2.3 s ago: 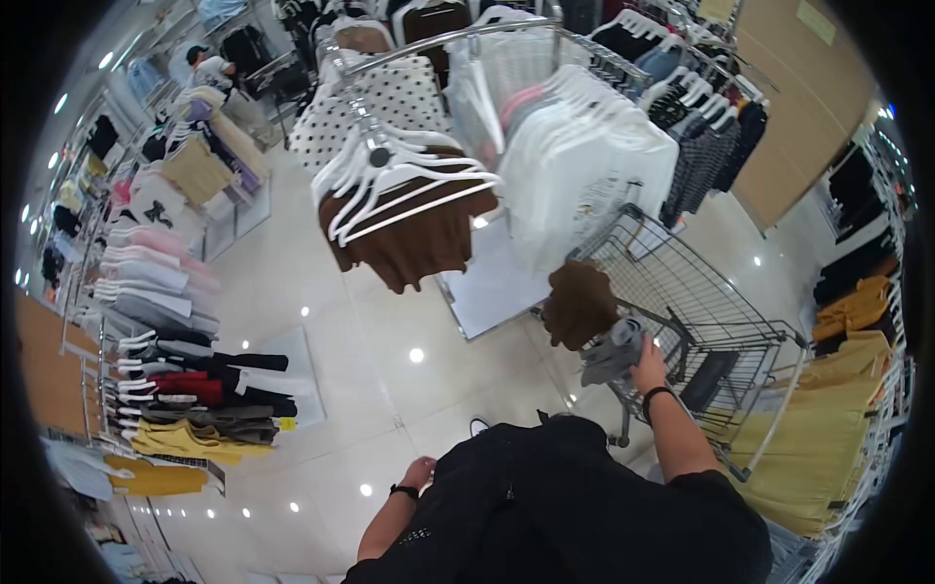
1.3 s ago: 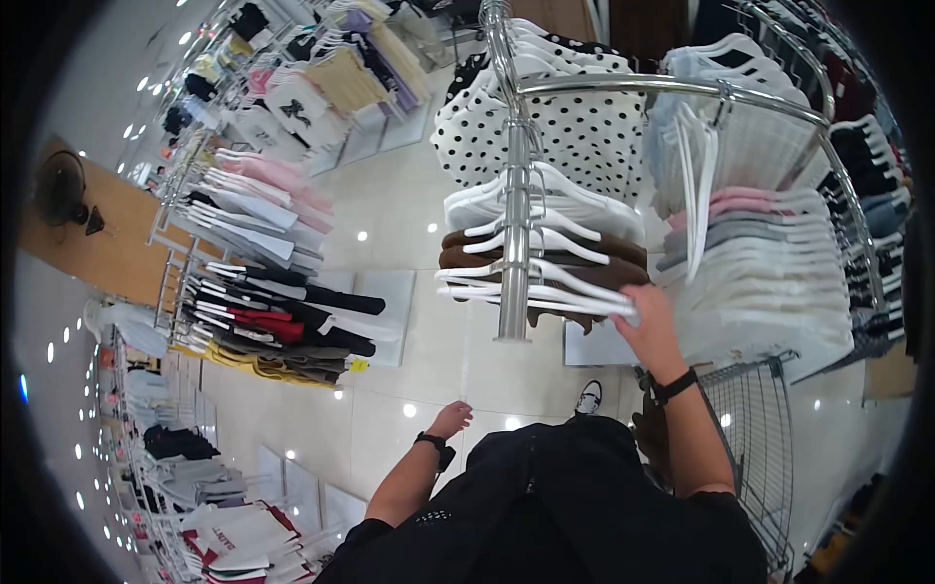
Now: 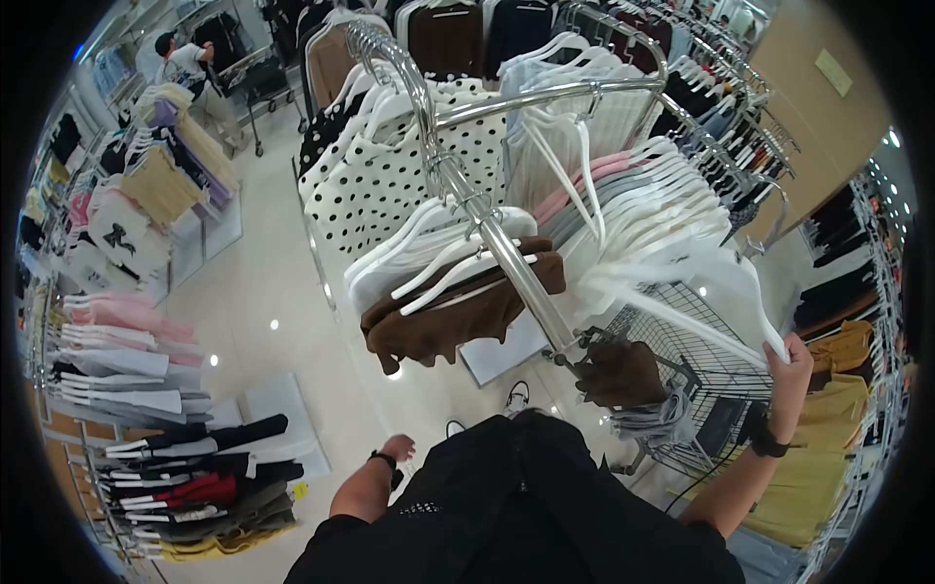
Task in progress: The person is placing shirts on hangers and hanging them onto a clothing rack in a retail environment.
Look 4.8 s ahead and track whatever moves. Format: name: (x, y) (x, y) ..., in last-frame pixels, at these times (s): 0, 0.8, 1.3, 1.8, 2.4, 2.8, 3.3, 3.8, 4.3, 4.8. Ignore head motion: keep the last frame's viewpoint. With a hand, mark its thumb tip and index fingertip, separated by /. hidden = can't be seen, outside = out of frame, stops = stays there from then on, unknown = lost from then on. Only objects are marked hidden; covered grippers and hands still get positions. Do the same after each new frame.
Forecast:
bunch of white hangers: (694, 285) (637, 159) (585, 167) (575, 175) stops
dark brown top: (460, 321) (460, 321) (460, 321) (462, 318) (482, 345) (497, 351) (482, 364) (489, 428) (576, 486) (712, 494)
left hand: (412, 444)/(419, 439) (417, 443)/(421, 444) (433, 419)/(433, 419) (386, 338)/(376, 323) (394, 352)/(393, 348) (411, 353)/(411, 349) (418, 363)/(416, 358) (467, 432)/(466, 426) (570, 486)/(580, 474) (644, 499)/(646, 494)
right hand: (764, 344)/(775, 356) (683, 203)/(695, 216) (637, 199)/(647, 199) (569, 260)/(561, 246) (562, 280)/(561, 277) (575, 293)/(570, 289) (551, 348)/(549, 346) (517, 413)/(515, 419) (580, 490)/(581, 477) (741, 471)/(743, 463)

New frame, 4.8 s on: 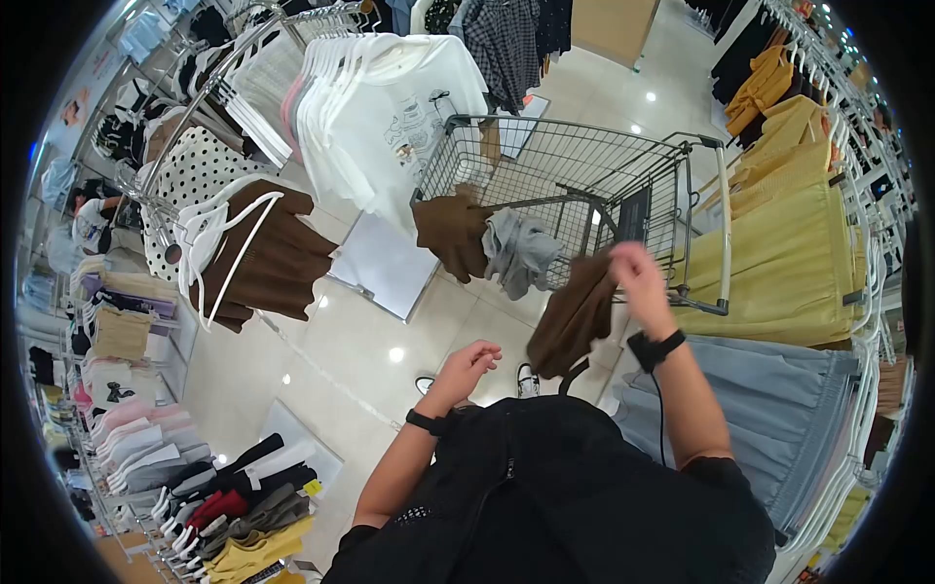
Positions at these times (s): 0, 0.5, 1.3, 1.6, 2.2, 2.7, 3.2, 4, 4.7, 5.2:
dark brown top: (573, 314) (596, 292) stops
brown top: (266, 260) (266, 260) (266, 260) (266, 260) (267, 261) (262, 285) (264, 294) (376, 276) (325, 336) (369, 370)
left hand: (489, 355)/(496, 347) (429, 415)/(433, 418) (359, 436)/(362, 436) (373, 429)/(378, 428) (329, 397)/(335, 397) (189, 307)/(177, 308) (184, 294)/(167, 297) (273, 348)/(276, 347) (333, 388)/(326, 383) (348, 378)/(354, 374)
right hand: (619, 265)/(615, 253) (592, 272)/(599, 264) (473, 344)/(477, 341) (431, 290)/(434, 288) (265, 189)/(260, 183) (264, 208)/(263, 208) (288, 228)/(289, 227) (337, 266)/(341, 269) (305, 332)/(310, 330) (310, 359)/(314, 356)

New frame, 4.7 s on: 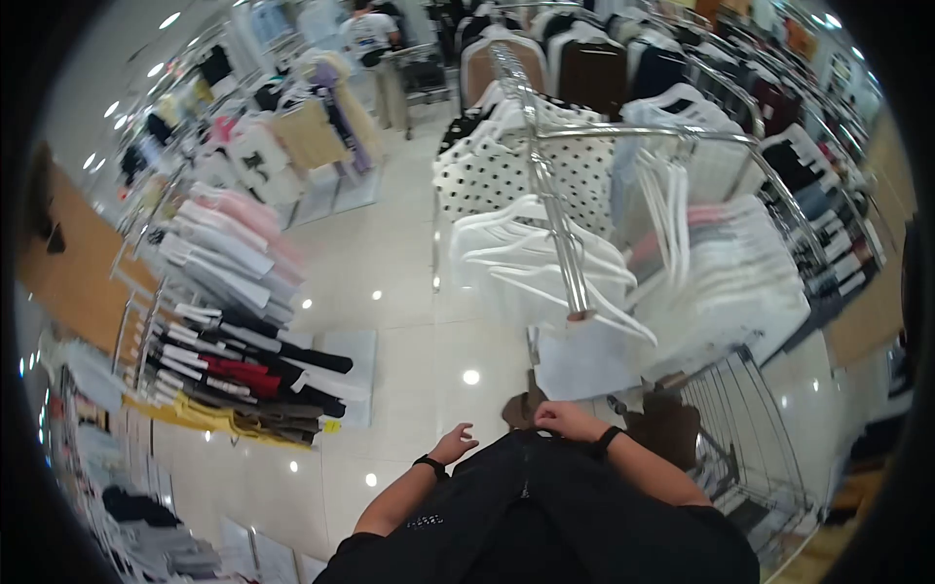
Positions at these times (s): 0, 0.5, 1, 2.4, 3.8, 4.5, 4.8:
brown top: (523, 410) (524, 467) (623, 515) (693, 559) (676, 547) (692, 547) (692, 547)
left hand: (478, 442)/(472, 427) (501, 451)/(504, 449) (611, 517)/(632, 505) (674, 555)/(665, 558) (424, 564)/(428, 565) (466, 521)/(469, 520) (454, 495)/(456, 496)
right hand: (538, 420)/(540, 420) (552, 480)/(553, 477) (630, 566)/(629, 561) (744, 558)/(744, 555) (694, 545)/(712, 533) (604, 512)/(610, 506) (640, 356)/(656, 329)

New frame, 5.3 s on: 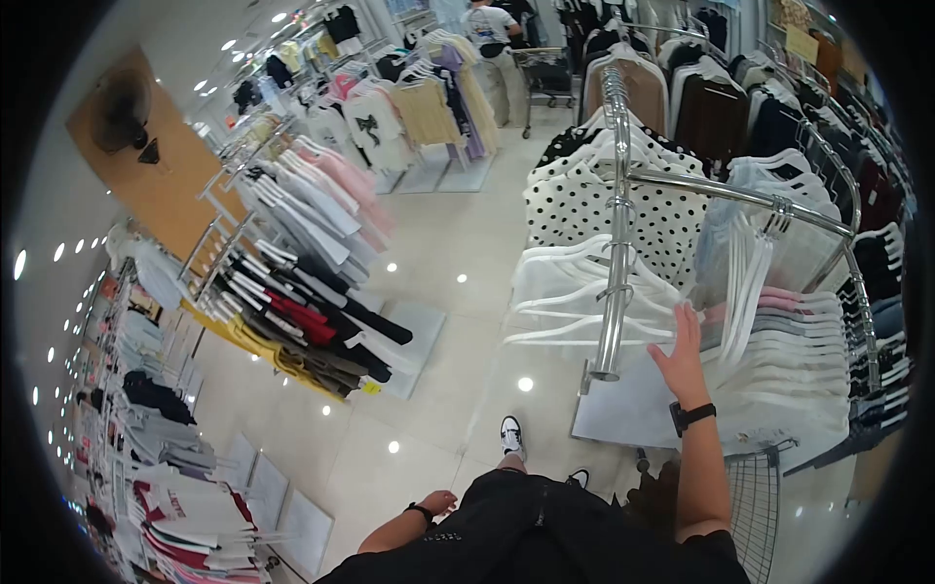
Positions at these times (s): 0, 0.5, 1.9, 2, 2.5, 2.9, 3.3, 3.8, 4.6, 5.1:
pair of white hangers: (592, 318) (603, 338) (733, 257) (731, 254) (709, 282) (711, 290) (709, 280) stops
white top: (584, 292) (584, 292) (584, 292) (584, 292) (584, 292) (584, 292) (584, 292) (579, 318) (578, 329) (575, 367)
left hand: (457, 498)/(459, 498) (476, 411)/(483, 410) (487, 390)/(494, 391) (493, 396)/(497, 396) (552, 315)/(558, 314) (567, 263)/(570, 239) (546, 267)/(551, 259) (527, 266)/(529, 262) (526, 256)/(527, 254) (528, 274)/(530, 276)
right hand: (653, 346)/(679, 304) (673, 366)/(681, 370) (757, 326)/(768, 341) (750, 313)/(761, 327) (718, 338)/(726, 347) (719, 349)/(737, 341) (677, 361)/(688, 343) (668, 313)/(667, 301) (645, 344)/(647, 340) (635, 390)/(638, 391)

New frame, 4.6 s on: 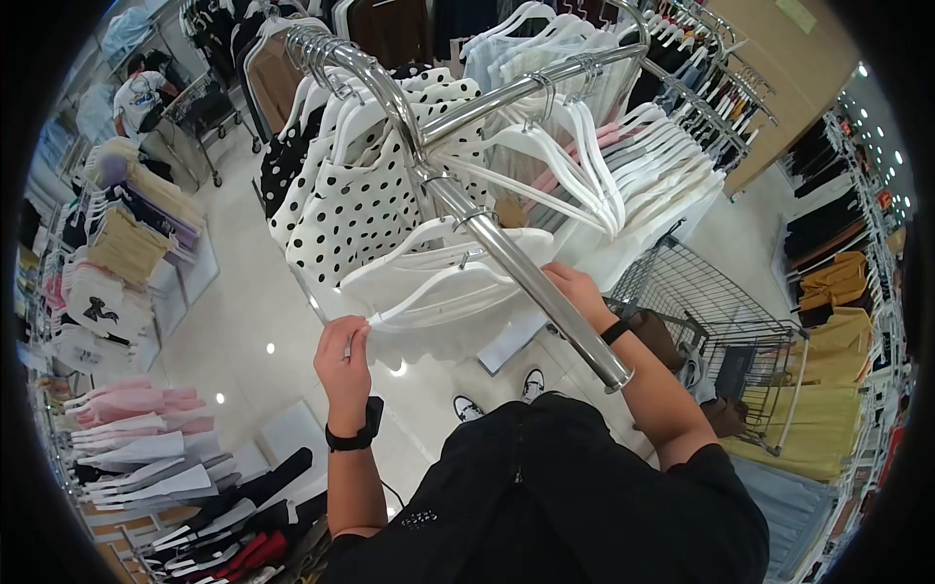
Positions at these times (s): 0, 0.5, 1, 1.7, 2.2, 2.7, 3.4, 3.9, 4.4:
white top: (446, 318) (458, 341) (491, 398) (555, 387) (575, 403) (624, 374) (654, 392) (578, 442) (558, 472)
left hand: (361, 324)/(360, 321) (373, 332)/(375, 332) (483, 392)/(476, 371) (545, 396)/(537, 395) (609, 402)/(601, 398) (544, 442)/(541, 444) (535, 458)/(531, 456) (600, 484)/(594, 464) (586, 493)/(578, 483)
right hand: (541, 284)/(538, 277) (544, 313)/(547, 311) (535, 346)/(535, 346) (625, 361)/(623, 355) (639, 374)/(636, 366) (687, 357)/(692, 358) (698, 372)/(704, 371) (604, 490)/(607, 479) (624, 503)/(622, 481)

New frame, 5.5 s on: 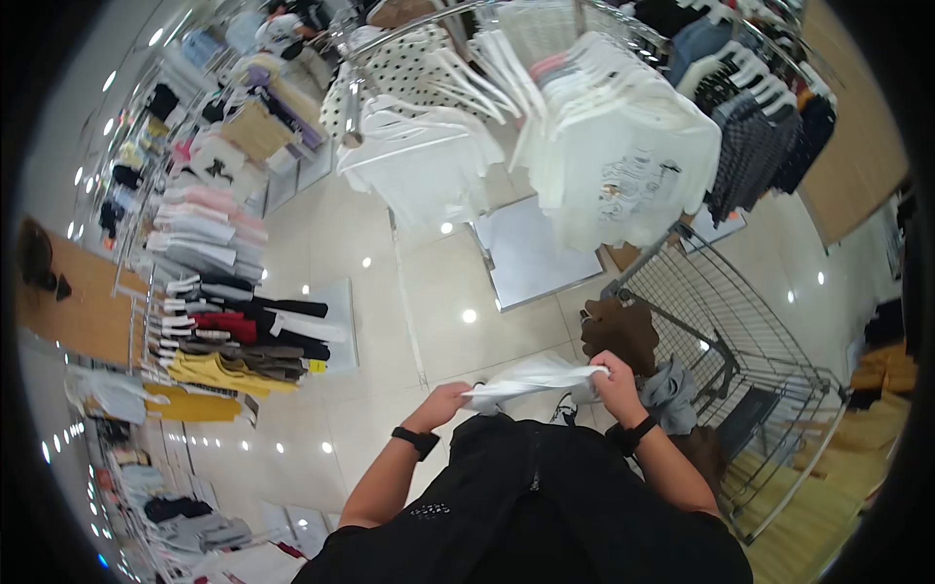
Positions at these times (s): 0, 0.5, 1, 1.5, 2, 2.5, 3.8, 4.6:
white top: (533, 381) (448, 369) (438, 328) (449, 282) (438, 236) (430, 269) (366, 282) (550, 349)
white hanger: (402, 143) (402, 143) (402, 143) (402, 143) (402, 143) (379, 143) (476, 227) (631, 331)
left hand: (464, 385)/(471, 386) (449, 369)/(465, 378) (424, 356)/(428, 365) (403, 302)/(405, 300) (409, 267)/(419, 268) (410, 295)/(413, 298) (357, 267)/(371, 250) (469, 317)/(481, 312)
right hand: (594, 370)/(591, 368) (443, 348)/(449, 348) (465, 314)/(472, 311) (500, 257)/(502, 251) (432, 167)/(428, 164) (414, 141)/(410, 124) (551, 237)/(523, 271) (612, 333)/(624, 341)

